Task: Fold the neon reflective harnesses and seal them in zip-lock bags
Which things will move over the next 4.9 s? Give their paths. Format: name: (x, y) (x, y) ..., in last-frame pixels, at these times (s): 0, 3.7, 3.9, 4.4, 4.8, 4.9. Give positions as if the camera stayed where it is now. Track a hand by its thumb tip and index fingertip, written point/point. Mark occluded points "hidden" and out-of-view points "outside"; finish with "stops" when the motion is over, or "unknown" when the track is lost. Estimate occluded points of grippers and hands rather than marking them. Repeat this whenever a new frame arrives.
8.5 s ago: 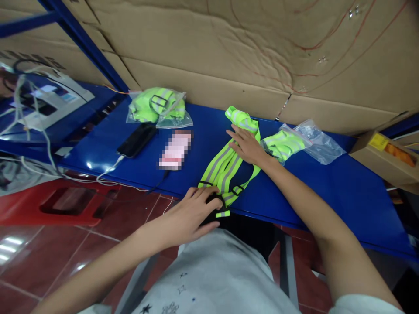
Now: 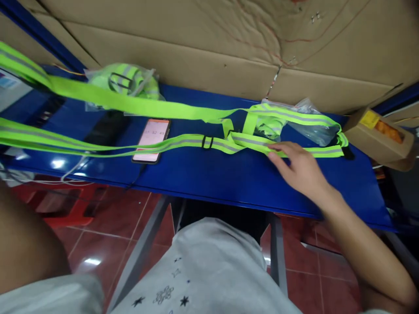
neon reflective harness: (226, 133) hidden hidden (225, 161) stops

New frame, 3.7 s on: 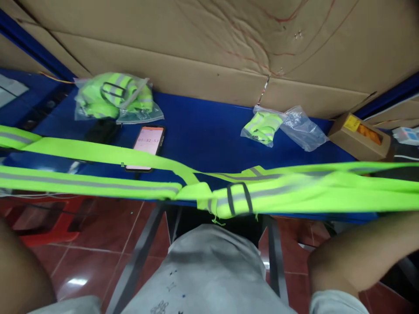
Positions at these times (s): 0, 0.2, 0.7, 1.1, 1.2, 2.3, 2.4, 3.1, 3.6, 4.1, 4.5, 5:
neon reflective harness: hidden hidden (220, 166) (223, 166) (220, 167) (229, 164) (233, 156) (247, 154) (250, 152) (241, 154) (244, 149) (236, 157)

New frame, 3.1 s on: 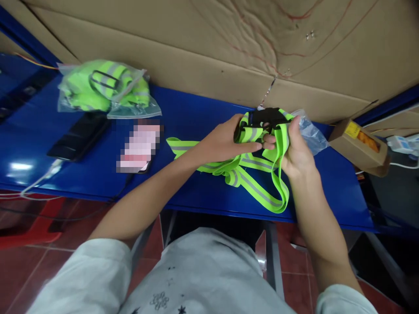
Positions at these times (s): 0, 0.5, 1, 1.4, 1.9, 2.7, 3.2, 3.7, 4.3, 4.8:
neon reflective harness: (252, 157) (256, 156) (247, 157) (252, 153) (242, 161) (240, 152) (266, 131) (246, 141) (257, 127) (244, 120)
left hand: (265, 148)/(259, 121) (260, 150)/(263, 142) (264, 158)/(272, 140) (267, 172)/(268, 161) unknown
right hand: (289, 116)/(263, 127) (274, 129)/(263, 123) (254, 145)/(254, 108) (248, 113)/(253, 115) (236, 145)/(233, 116) (238, 131)/(232, 126) (265, 97)/(270, 96) (245, 127)/(240, 132) (256, 105)/(255, 107) (254, 117)/(256, 92)

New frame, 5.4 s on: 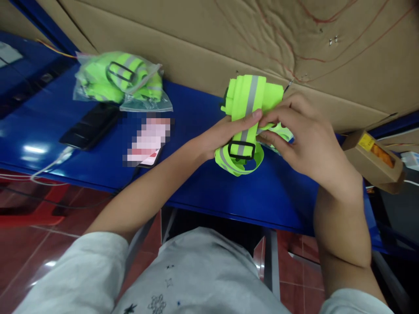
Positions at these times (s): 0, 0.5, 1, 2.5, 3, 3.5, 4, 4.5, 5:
neon reflective harness: (249, 118) (250, 122) (250, 113) hidden (256, 152) (264, 153) (295, 141) (271, 148) (270, 145)
left hand: (268, 107)/(275, 118) (256, 100)/(275, 124) (262, 107)/(271, 118) unknown
right hand: (267, 131)/(258, 130) (268, 141)/(261, 140) (262, 135)/(260, 130) (210, 115)/(193, 94) (253, 159)/(260, 122) (272, 140)/(270, 137) (275, 140)/(258, 149) (276, 145)/(281, 130) (284, 138)/(277, 129)

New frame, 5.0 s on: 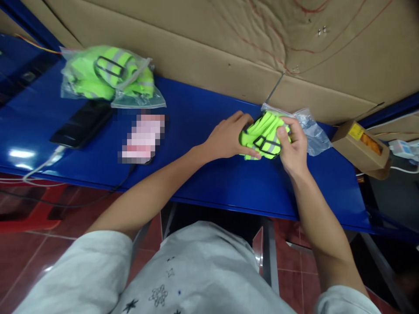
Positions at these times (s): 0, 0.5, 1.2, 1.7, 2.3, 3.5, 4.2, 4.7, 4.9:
neon reflective harness: (264, 137) (263, 132) (257, 129) (261, 133) (257, 136) (259, 146) (254, 142) (252, 135) (252, 133)
clear empty zip-lock bag: (312, 133) (312, 133) (312, 133) (312, 133) (328, 146) (270, 106) (256, 89) (258, 80) (258, 69)
left hand: (259, 161)/(253, 136) (265, 149)/(270, 123) (262, 140)/(258, 115) (268, 137)/(266, 126) (262, 140)/(256, 126) (263, 152)/(255, 123) (263, 147)/(260, 131) (264, 137)/(245, 123) (262, 126)/(246, 122)
right hand: (276, 129)/(270, 121) (272, 135)/(279, 123) (263, 134)/(258, 121) (298, 125)/(272, 115) (295, 137)/(301, 139) (276, 139)/(267, 135) (276, 133)/(270, 132) (273, 128)/(270, 142) (269, 127)/(263, 135)

